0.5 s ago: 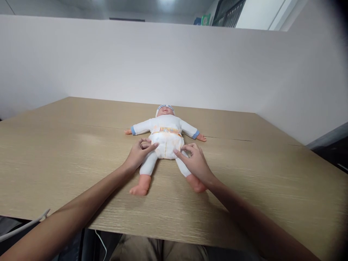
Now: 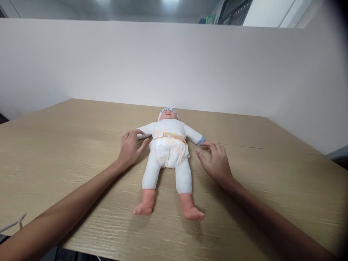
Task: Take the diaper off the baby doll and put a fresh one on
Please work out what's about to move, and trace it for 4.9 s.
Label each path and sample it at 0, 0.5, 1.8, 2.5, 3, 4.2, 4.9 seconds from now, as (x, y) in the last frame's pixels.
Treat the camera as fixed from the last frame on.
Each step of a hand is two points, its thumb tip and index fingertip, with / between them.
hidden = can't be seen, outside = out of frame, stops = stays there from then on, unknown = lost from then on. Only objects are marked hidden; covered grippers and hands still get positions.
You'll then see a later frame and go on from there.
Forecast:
baby doll in white outfit: (169, 136) (170, 138) outside outside outside outside outside
white diaper with orange print: (170, 151) (170, 151) (170, 151) outside outside hidden (184, 251)
right hand: (198, 149)/(200, 146) (189, 138)/(192, 133) outside outside outside unknown

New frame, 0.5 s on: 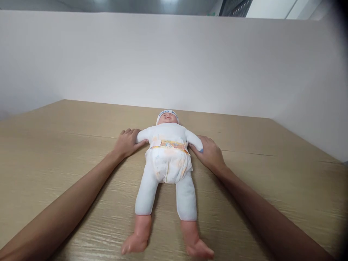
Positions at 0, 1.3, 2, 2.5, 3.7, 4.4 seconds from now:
baby doll in white outfit: (169, 145) outside hidden hidden hidden hidden
white diaper with orange print: (169, 162) (169, 162) outside hidden hidden outside
right hand: (191, 144)/(193, 139) outside outside unknown

